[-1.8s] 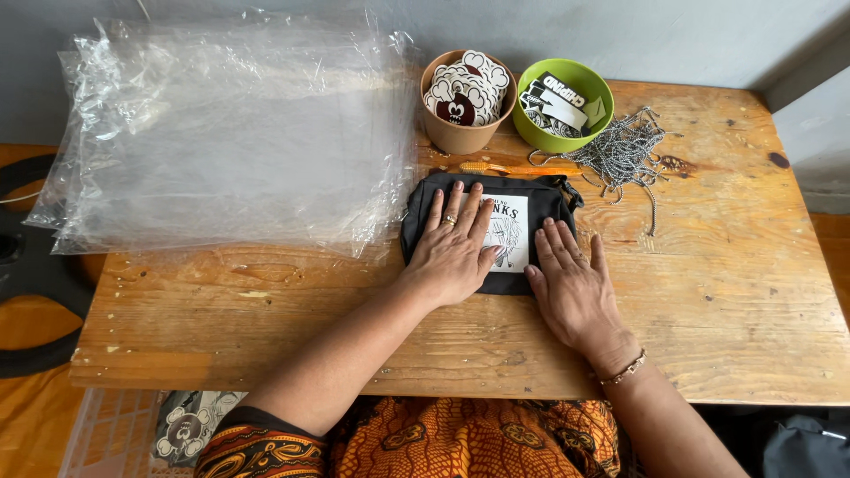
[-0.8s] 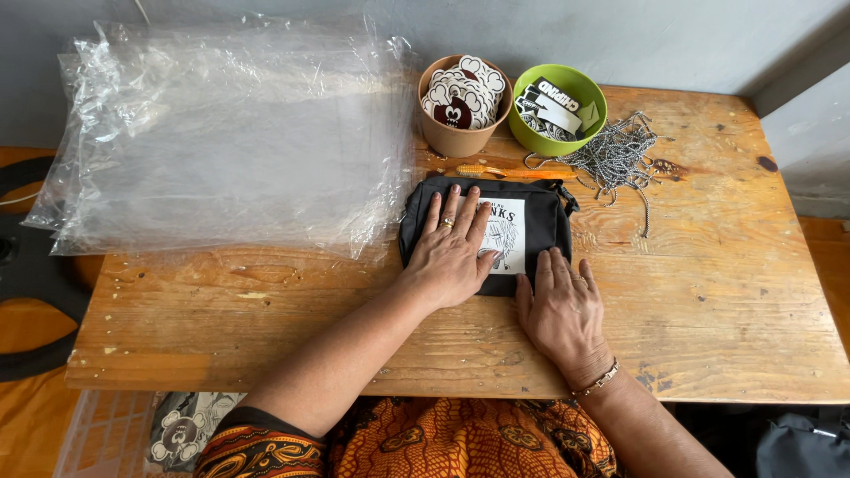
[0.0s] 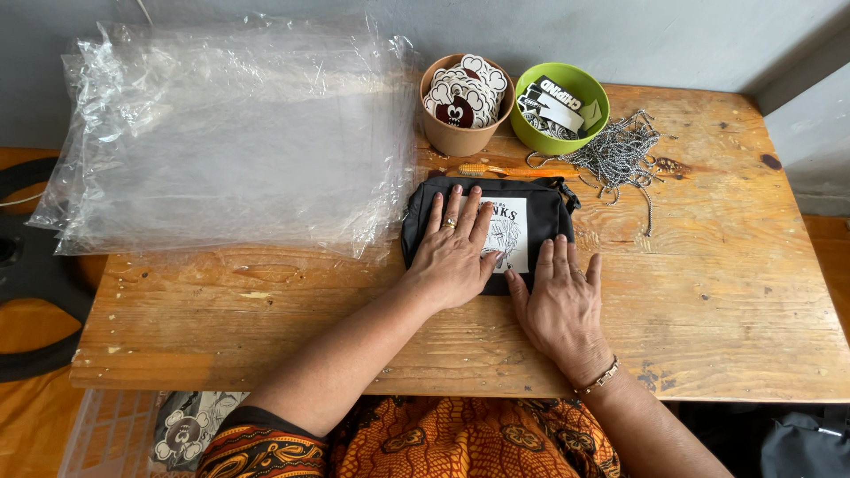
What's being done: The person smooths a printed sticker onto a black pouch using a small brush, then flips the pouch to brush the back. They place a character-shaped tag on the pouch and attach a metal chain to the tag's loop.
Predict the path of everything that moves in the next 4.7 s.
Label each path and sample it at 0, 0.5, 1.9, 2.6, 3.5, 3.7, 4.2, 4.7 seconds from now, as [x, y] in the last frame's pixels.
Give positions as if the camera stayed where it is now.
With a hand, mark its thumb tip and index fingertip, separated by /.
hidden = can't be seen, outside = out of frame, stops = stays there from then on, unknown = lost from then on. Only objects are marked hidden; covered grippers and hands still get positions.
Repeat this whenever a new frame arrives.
black pouch with white printed label: [487, 235] [487, 235] [487, 235] [487, 235] [487, 235] [487, 235] [490, 241] [496, 252]
left hand: [499, 257]/[489, 206] [494, 256]/[489, 207] [488, 239]/[456, 199] [500, 236]/[460, 190] [508, 233]/[475, 192] [500, 229]/[461, 188] [517, 250]/[493, 202] [507, 265]/[495, 212]
right hand: [503, 271]/[548, 242] [504, 263]/[538, 224] [492, 264]/[505, 216] [490, 265]/[507, 218] [492, 268]/[509, 219] [490, 268]/[509, 219] [497, 267]/[510, 220] [526, 235]/[531, 217]

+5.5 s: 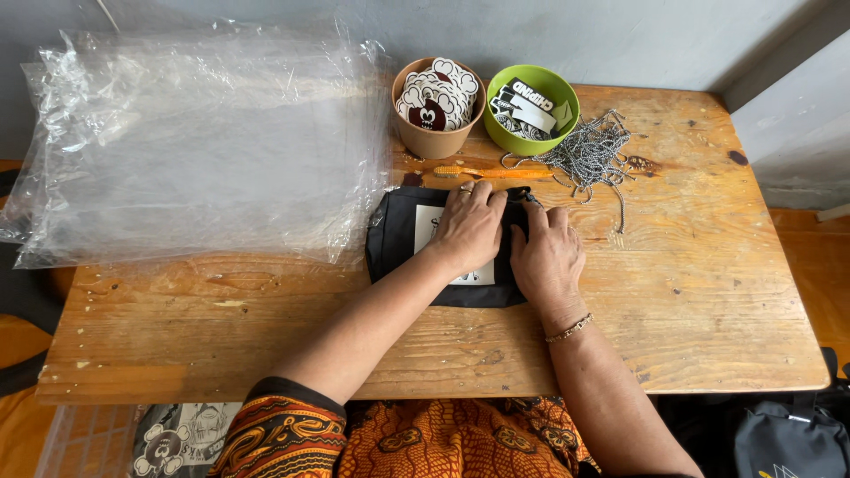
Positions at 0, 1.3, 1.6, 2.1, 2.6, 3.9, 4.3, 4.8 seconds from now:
skull-and-crossbones character tag: hidden hidden [423, 115] [425, 114] [487, 126] [493, 235] stops
left hand: [495, 223]/[502, 194] [491, 252]/[477, 205] [489, 250]/[478, 205] [488, 250]/[478, 205] [488, 250]/[478, 204] [481, 233]/[474, 204] [505, 253]/[490, 219] [495, 255]/[486, 221]
right hand: [513, 232]/[528, 209] [507, 207]/[513, 194] [459, 131]/[479, 120] [439, 104]/[458, 101] [524, 139]/[531, 126] [514, 220]/[515, 201] [526, 227]/[543, 206] [518, 233]/[537, 206]

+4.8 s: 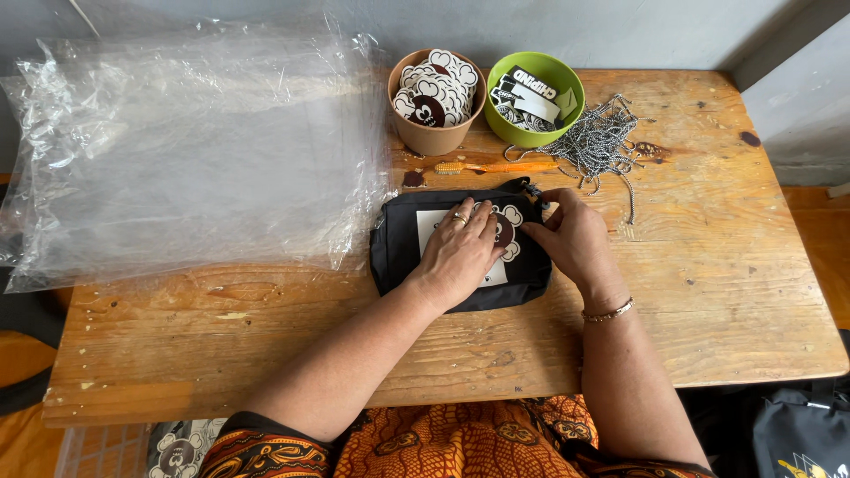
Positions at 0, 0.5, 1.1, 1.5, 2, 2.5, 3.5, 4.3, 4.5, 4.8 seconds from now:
skull-and-crossbones character tag: [497, 231] [496, 233] [496, 234] [497, 234] [498, 235] [493, 241] [493, 241] [496, 244] [495, 248] [490, 238]
short metal ball chain: hidden hidden hidden hidden [517, 155] [500, 210] [523, 230] [511, 218] [510, 215] [508, 208]
orange toothbrush: [490, 166] [490, 166] [480, 166] [482, 186] stops
left hand: [503, 252]/[492, 218] [502, 255]/[492, 223] [501, 255]/[493, 221] [503, 255]/[495, 225] [501, 256]/[495, 225] [493, 216]/[490, 193] [480, 223]/[478, 227] [502, 247]/[490, 210] [499, 246]/[485, 220] [491, 225]/[494, 215]
right hand: [525, 228]/[544, 200] [499, 177]/[513, 165] [513, 176]/[518, 173] [509, 167]/[515, 170] [518, 165]/[523, 166] [516, 229]/[513, 227] [551, 233]/[552, 232] [514, 223]/[511, 225] [517, 221]/[509, 219] [517, 212]/[512, 211]

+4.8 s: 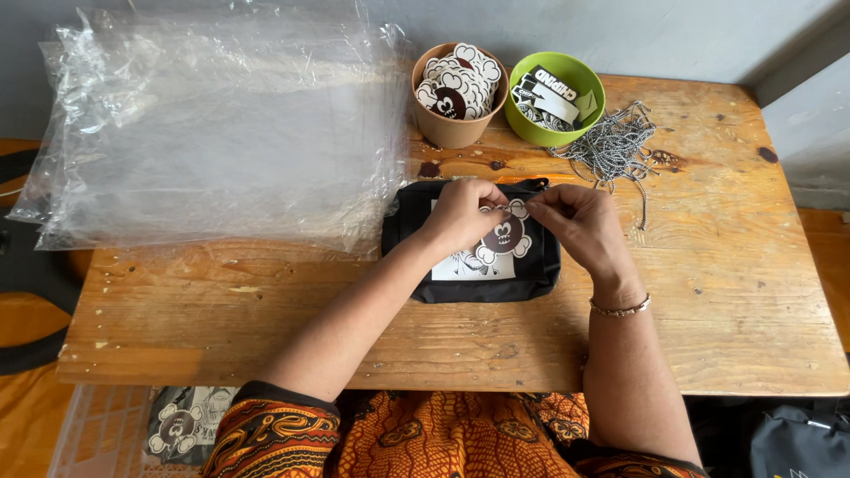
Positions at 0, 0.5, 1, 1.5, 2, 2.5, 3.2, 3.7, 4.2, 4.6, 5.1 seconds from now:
skull-and-crossbones character tag: [503, 231] [513, 222] [512, 218] [510, 210] [514, 206] [516, 207] [517, 209] [518, 210] [517, 223] [518, 219] [518, 215]
left hand: [505, 219]/[509, 209] [509, 198]/[519, 187] [513, 197]/[524, 180] [508, 192]/[517, 179] [511, 191]/[522, 178] [509, 194]/[524, 179] [515, 196]/[526, 181] [517, 196]/[524, 175] [511, 190]/[513, 183] [513, 194]/[514, 183] [513, 198]/[518, 187]
right hand: [531, 208]/[527, 206] [531, 207]/[531, 204] [527, 203]/[530, 201] [541, 199]/[530, 193] [526, 198]/[532, 199] [526, 196]/[532, 199] [528, 194]/[535, 195] [528, 192]/[526, 186] [525, 197]/[524, 191] [520, 198]/[525, 195] [517, 203]/[524, 200]

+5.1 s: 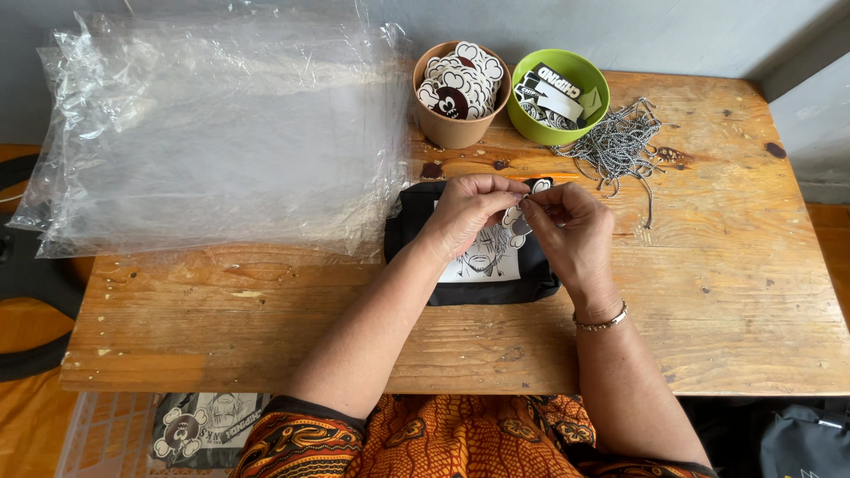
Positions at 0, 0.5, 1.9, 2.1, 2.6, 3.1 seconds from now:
right hand: [522, 205]/[529, 201] [537, 195]/[535, 197] stops

